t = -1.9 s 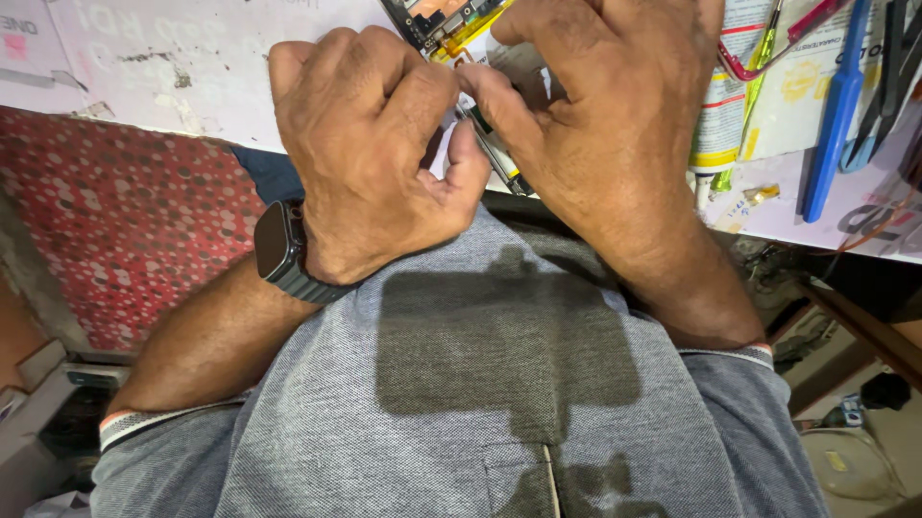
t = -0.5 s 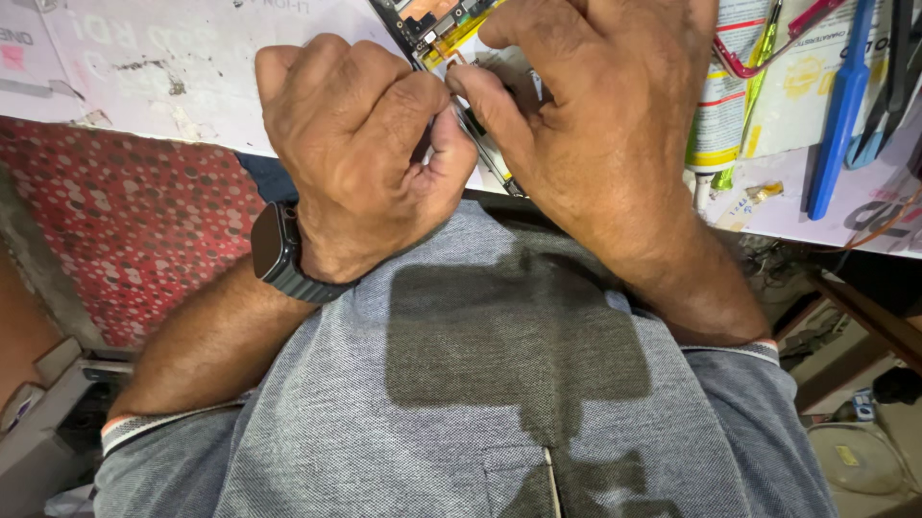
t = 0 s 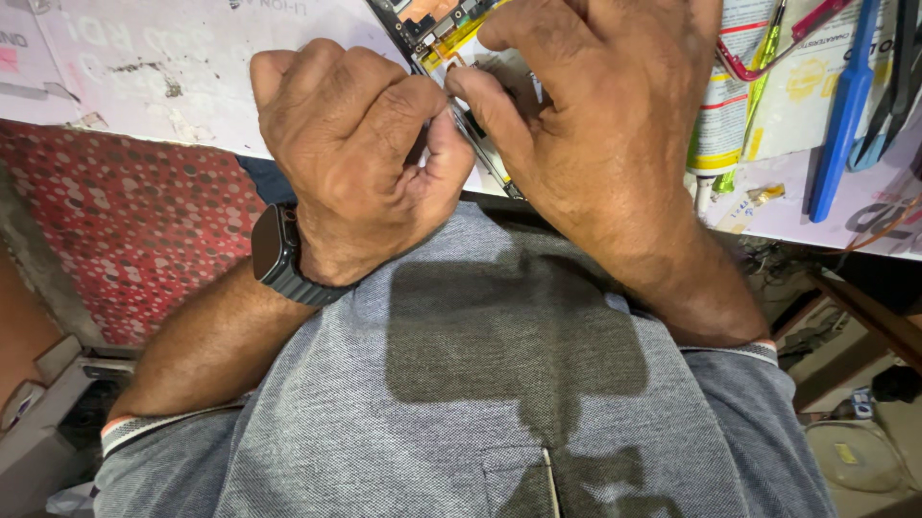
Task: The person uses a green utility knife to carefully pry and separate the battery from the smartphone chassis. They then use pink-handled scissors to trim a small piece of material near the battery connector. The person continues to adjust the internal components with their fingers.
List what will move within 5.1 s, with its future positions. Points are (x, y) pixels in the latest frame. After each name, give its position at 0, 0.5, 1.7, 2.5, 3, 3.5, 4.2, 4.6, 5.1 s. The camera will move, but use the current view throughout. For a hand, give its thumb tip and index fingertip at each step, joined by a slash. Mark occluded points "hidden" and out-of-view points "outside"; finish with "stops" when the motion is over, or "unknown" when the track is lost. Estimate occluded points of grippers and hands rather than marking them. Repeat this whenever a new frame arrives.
right hand: (494, 99)/(506, 50) (490, 98)/(505, 52) (487, 106)/(514, 71) (490, 103)/(512, 63) (491, 107)/(514, 68) (489, 106)/(512, 61) (491, 107)/(515, 59) (489, 104)/(513, 60) (526, 114)/(529, 72)

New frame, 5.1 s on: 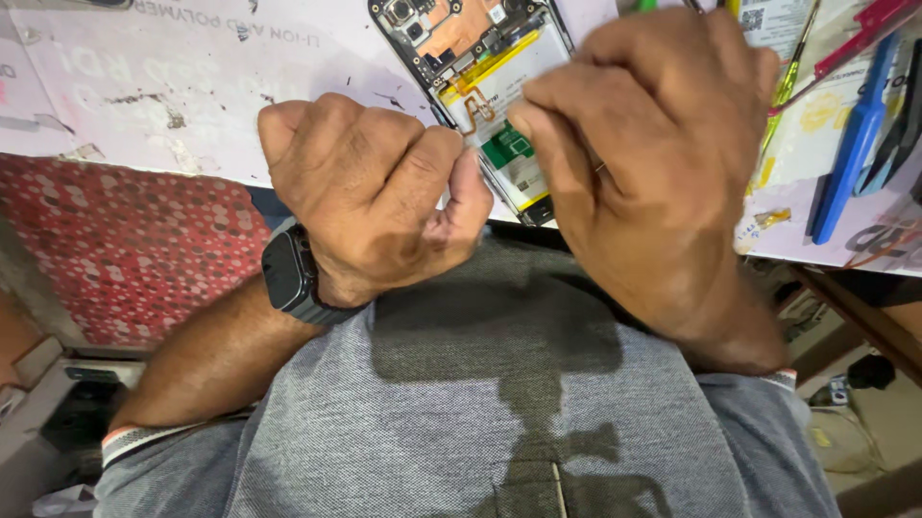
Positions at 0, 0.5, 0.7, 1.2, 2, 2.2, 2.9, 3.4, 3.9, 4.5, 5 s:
opened smartphone with exposed battery: (490, 83) (497, 89) (494, 84) (480, 87) (483, 85) (484, 86) (492, 80) (502, 86) (507, 83) (485, 102) (415, 107)
left hand: (456, 144)/(458, 130) (444, 156)/(449, 129) (442, 156)/(438, 131) (440, 155)/(427, 126) (448, 152)/(431, 120) (446, 153)/(434, 119) (393, 164)/(387, 116) (388, 162)/(385, 115) (405, 163)/(382, 119) (391, 203)/outside (379, 304)/outside
right hand: (543, 145)/(549, 106) (518, 208)/(549, 160) (506, 209)/(555, 151) (523, 176)/(533, 152) (496, 131)/(484, 131) (496, 136)/(487, 132) (515, 137)/(487, 131) (494, 212)/(590, 99) (517, 185)/(586, 106) (526, 233)/(686, 161) (488, 237)/(636, 169)

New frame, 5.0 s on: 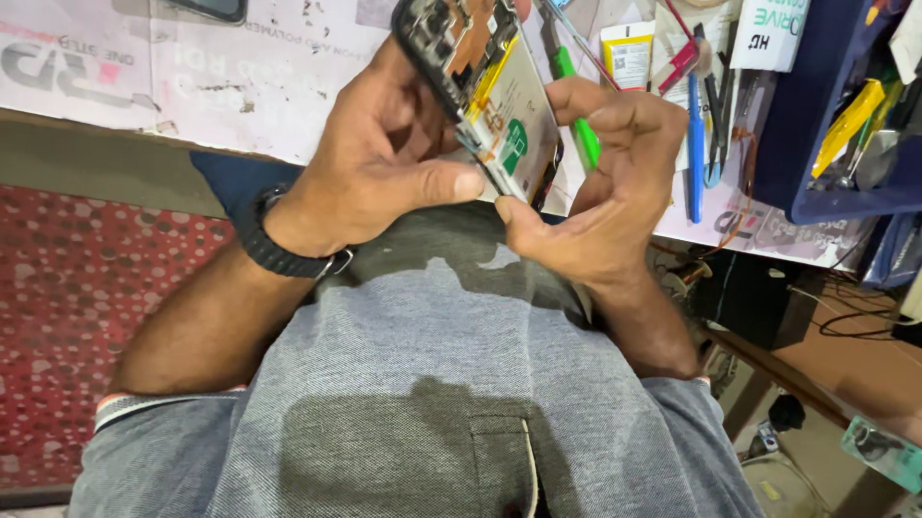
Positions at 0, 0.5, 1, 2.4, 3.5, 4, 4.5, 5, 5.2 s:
opened smartphone with exposed battery: (487, 89) (495, 84) (496, 81) (515, 71) (494, 85) (495, 77) (490, 93) (503, 93) (507, 106)
blue and pink phone housing frame: (622, 29) (622, 29) (622, 29) (622, 29) (638, 39) (672, 39) (543, 73) (646, 60) (683, 64)
left hand: (475, 188)/(474, 16) (483, 155)/(479, 1) (482, 140)/(481, 10) (504, 119)/(499, 25) (466, 114)/(478, 32) (465, 101)/(478, 26) (471, 101)/(474, 13) (478, 114)/(484, 11) (469, 135)/(492, 29)
right hand: (509, 194)/(603, 122) (510, 198)/(591, 117) (507, 197)/(588, 120) (497, 164)/(535, 118) (618, 99)/(680, 18) (637, 102)/(713, 32) (528, 191)/(609, 70) (613, 157)/(703, 69) (641, 149)/(738, 80)

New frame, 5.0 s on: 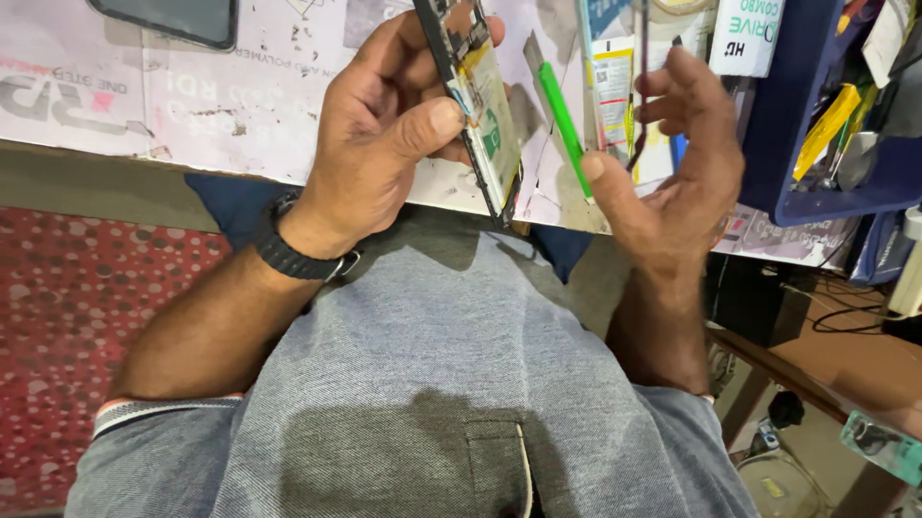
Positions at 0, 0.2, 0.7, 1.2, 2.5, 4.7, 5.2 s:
opened smartphone with exposed battery: (475, 94) (479, 106) (483, 99) (484, 89) (432, 83) (444, 87) (440, 95)
blue and pink phone housing frame: (614, 58) (652, 61) (736, 79) (729, 86) stops
left hand: (449, 115)/(454, 15) (441, 135)/(462, 32) (450, 133)/(465, 39) (452, 129)/(455, 29) (409, 108)/(379, 54) (409, 87)/outside (408, 91)/outside
right hand: (592, 154)/(675, 65) (621, 147)/(711, 75) (666, 110)/(760, 52) (489, 198)/(562, 104) (766, 157)/(770, 135) unknown

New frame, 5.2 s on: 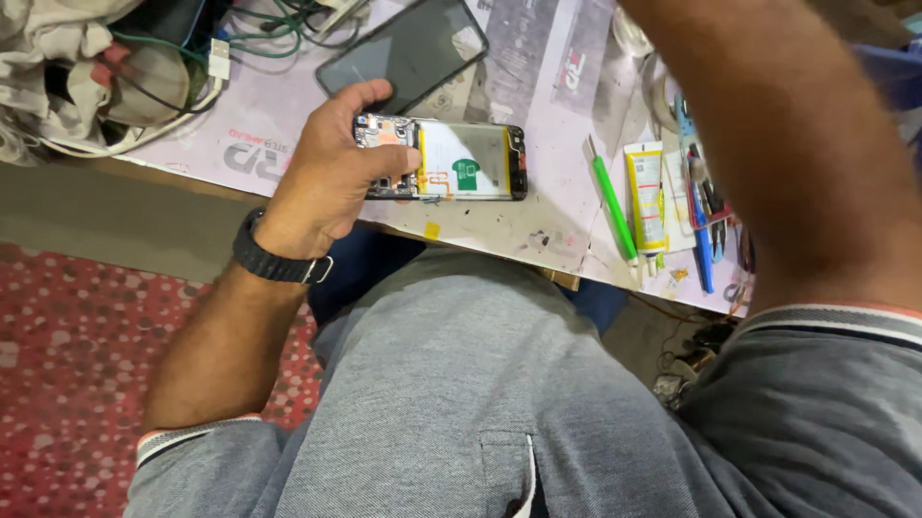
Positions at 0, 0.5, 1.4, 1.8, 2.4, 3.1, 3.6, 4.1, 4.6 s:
opened smartphone with exposed battery: (438, 160) (424, 106) (425, 82) (455, 111) (458, 120) (426, 105) (411, 61) (427, 64) (430, 65)
pink-handled scissors: hidden hidden (597, 115) (625, 104) (601, 115) (603, 136) (547, 213) (504, 175) (503, 170)
left hand: (411, 156)/(395, 90) (395, 117)/(376, 59) (382, 84)/(356, 57) (408, 114)/(391, 87) (409, 130)/(399, 117) (418, 113)/(381, 109) (411, 82)/(372, 64) (430, 83)/(382, 54) (428, 85)/(383, 53)

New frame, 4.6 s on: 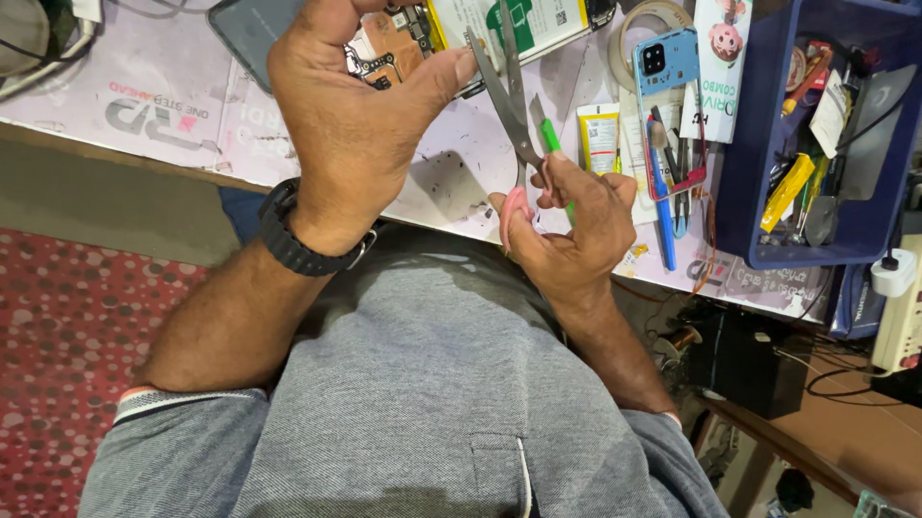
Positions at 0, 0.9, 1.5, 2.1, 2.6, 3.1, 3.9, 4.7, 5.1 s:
opened smartphone with exposed battery: (473, 29) (472, 28) (470, 31) (468, 33) (478, 40) (490, 49) (466, 48) (494, 64) (498, 62)
pink-handled scissors: (524, 151) (524, 149) (524, 151) (547, 174) (543, 162) (544, 161) (575, 172) (555, 174) (558, 174)
left hand: (466, 51)/(423, 10) (472, 55)/(426, 9) (469, 56)/(426, 12) (469, 56)/(426, 13) (475, 71)/(435, 17) (477, 85)/(443, 34) (458, 75)/(422, 27) (444, 91)/(454, 46) (447, 93)/(459, 44)
right hand: (512, 189)/(557, 158) (517, 192)/(556, 162) (516, 188)/(554, 165) (509, 202)/(563, 159) (529, 210)/(578, 174) (539, 203)/(578, 168) (551, 194)/(632, 176) (550, 208)/(590, 177) (554, 204)/(591, 177)

